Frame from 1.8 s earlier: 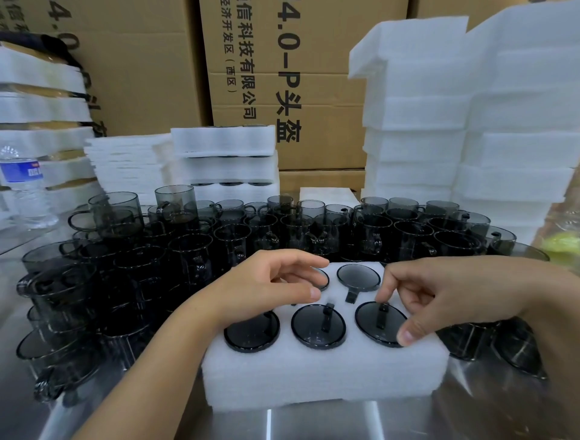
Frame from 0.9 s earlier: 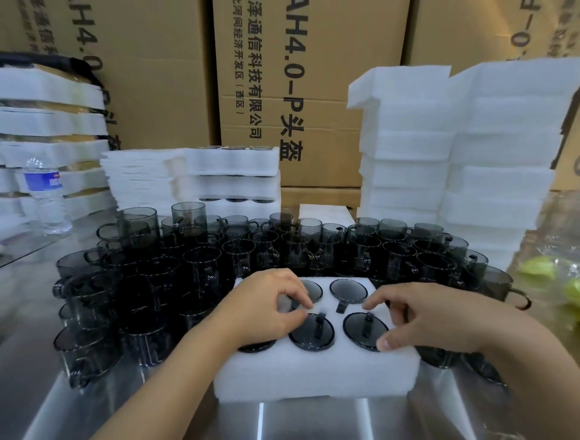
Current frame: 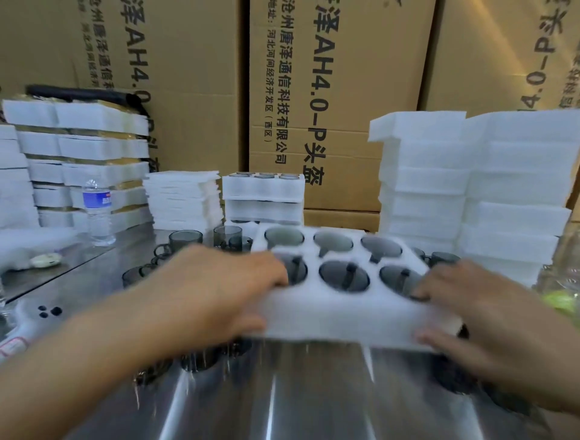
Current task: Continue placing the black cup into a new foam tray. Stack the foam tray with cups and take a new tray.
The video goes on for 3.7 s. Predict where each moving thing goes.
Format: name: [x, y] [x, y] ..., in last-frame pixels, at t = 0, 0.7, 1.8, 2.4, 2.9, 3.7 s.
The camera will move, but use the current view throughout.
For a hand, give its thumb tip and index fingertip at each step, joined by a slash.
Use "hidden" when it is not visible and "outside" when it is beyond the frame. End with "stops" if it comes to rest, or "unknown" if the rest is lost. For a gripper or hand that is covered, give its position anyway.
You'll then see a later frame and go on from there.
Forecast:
white foam tray filled with cups: [340, 286] [266, 152] [267, 165] stops
white six-slot foam tray: [345, 239] [345, 239] [349, 232] [353, 179] [346, 283] [343, 371]
left hand: [281, 318]/[297, 271] [233, 154]/[235, 143] [275, 214]/[280, 223] [307, 217]/[303, 184] [255, 219]/[237, 198] [291, 392]/[305, 350]
right hand: [416, 339]/[416, 311] [299, 157]/[298, 145] [348, 227]/[352, 230] [369, 192]/[366, 193] [436, 297]/[433, 290] [425, 353]/[411, 361]

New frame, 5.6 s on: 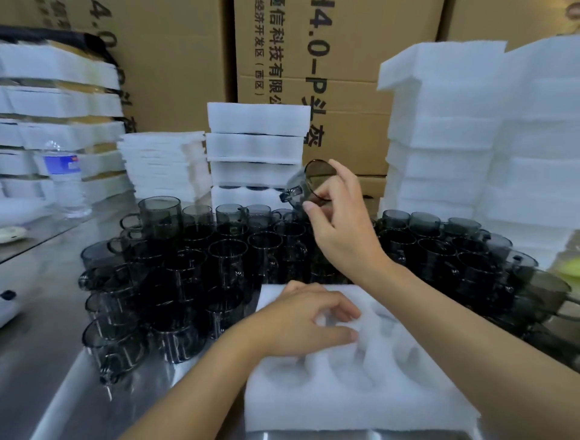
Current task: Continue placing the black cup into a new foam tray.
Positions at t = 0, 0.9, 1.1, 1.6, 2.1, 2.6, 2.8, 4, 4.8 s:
smoky black glass cup: [310, 186] [325, 250] [328, 253] [327, 258] [293, 297] [293, 297] [294, 298] [292, 304] hidden
left hand: [365, 336]/[372, 321] [301, 251]/[303, 241] [303, 255]/[308, 246] [308, 264]/[304, 277] [306, 276]/[310, 249] [314, 282]/[312, 256] [314, 284]/[318, 258] [302, 304]/[324, 277] [326, 308]/[340, 270]
right hand: [305, 201]/[313, 205] [304, 275]/[323, 223] [306, 281]/[323, 227] [324, 282]/[326, 229] [304, 300]/[290, 249] [309, 295]/[301, 292] [308, 298]/[301, 293] [305, 307]/[298, 291] [301, 261]/[306, 274]

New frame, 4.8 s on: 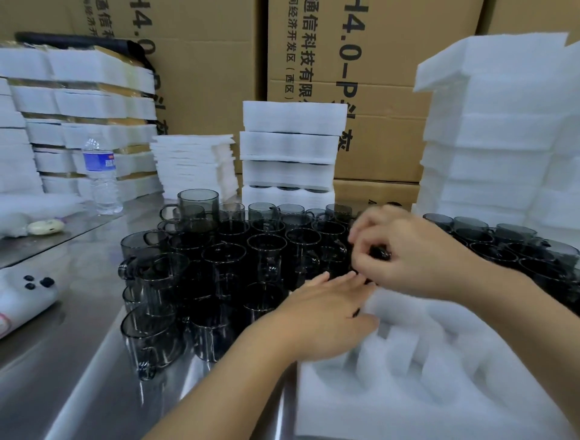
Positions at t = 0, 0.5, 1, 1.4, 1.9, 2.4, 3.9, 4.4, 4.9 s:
smoky black glass cup: [198, 210] [195, 209] [306, 181] [395, 237] [405, 277] [406, 276] [407, 304] [410, 309] [402, 309]
right hand: [350, 256]/[356, 271] [202, 208]/[204, 191] [307, 180]/[314, 185] [399, 249]/[411, 256] [404, 274]/[418, 284] [379, 279]/[397, 232] [388, 316]/[372, 280] [392, 328]/[375, 291] [391, 323]/[372, 289]

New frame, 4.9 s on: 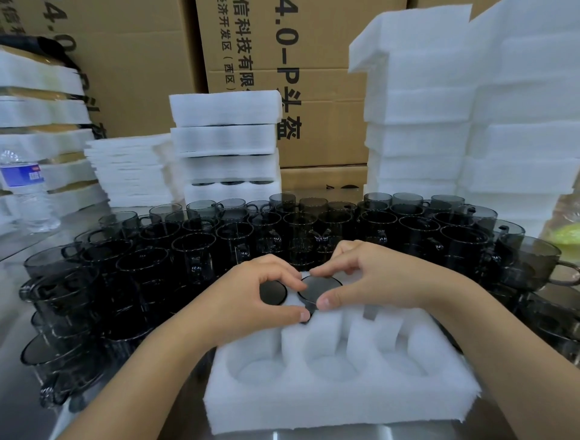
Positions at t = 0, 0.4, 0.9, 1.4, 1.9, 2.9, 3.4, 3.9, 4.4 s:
smoky black glass cup: [378, 230] [378, 230] [378, 230] [380, 231] [379, 231] [296, 223] [286, 249] [306, 250] [374, 282]
left hand: [311, 320]/[314, 292] [307, 302]/[313, 296] [301, 296]/[313, 294] [301, 296]/[313, 293] [300, 295]/[314, 292] [300, 277]/[257, 205] [291, 280]/[290, 237] [298, 279]/[298, 227] [296, 283]/[286, 221]
right hand: [312, 307]/[300, 275] [311, 307]/[298, 275] [360, 229]/[361, 212] [383, 243]/[379, 212] [384, 240]/[376, 213] [314, 266]/[301, 233] [305, 289]/[294, 258] [298, 273]/[294, 201] [357, 270]/[355, 253]

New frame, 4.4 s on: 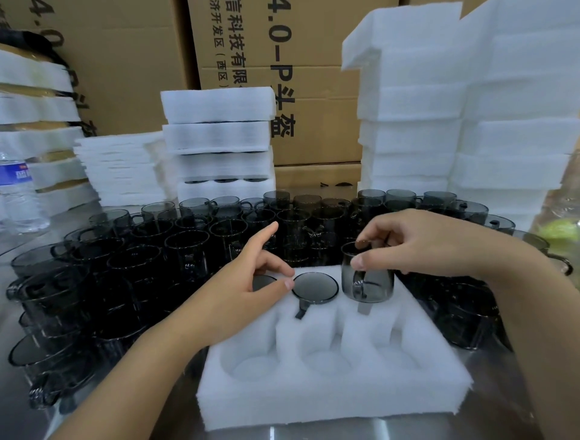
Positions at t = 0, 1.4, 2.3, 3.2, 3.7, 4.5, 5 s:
smoky black glass cup: [367, 274] [370, 276] [372, 284] stops
left hand: [290, 279]/[280, 217] [292, 283]/[303, 246] [289, 283]/[303, 264] [288, 281]/[304, 273] [286, 280]/[302, 276] stops
right hand: [351, 265]/[349, 248] [347, 272]/[344, 255] [348, 298]/[343, 264] [345, 305]/[343, 267] [346, 306]/[341, 264] [335, 237]/[317, 206] [339, 226]/[334, 208]

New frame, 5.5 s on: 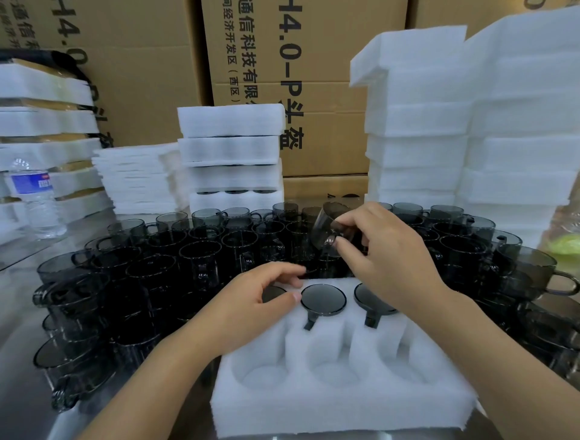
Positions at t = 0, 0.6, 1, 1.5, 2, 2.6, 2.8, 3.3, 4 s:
smoky black glass cup: [333, 229] [320, 267] [296, 289] [269, 331] [259, 341] [258, 345] [260, 346] [263, 354] [264, 358]
left hand: [300, 292]/[312, 268] [295, 272]/[297, 268] [276, 249]/[292, 246] [272, 271]/[299, 262] [284, 272]/[302, 268] [285, 274]/[306, 272] [286, 277]/[309, 275] [292, 287]/[309, 278] [288, 288]/[307, 278]
right hand: [338, 239]/[337, 228] [307, 269]/[319, 263] [297, 321]/[285, 271] [264, 379]/[285, 338] [257, 374]/[278, 337] [252, 374]/[253, 321] [252, 371]/[248, 301] [257, 387]/[257, 325] [256, 393]/[255, 328]

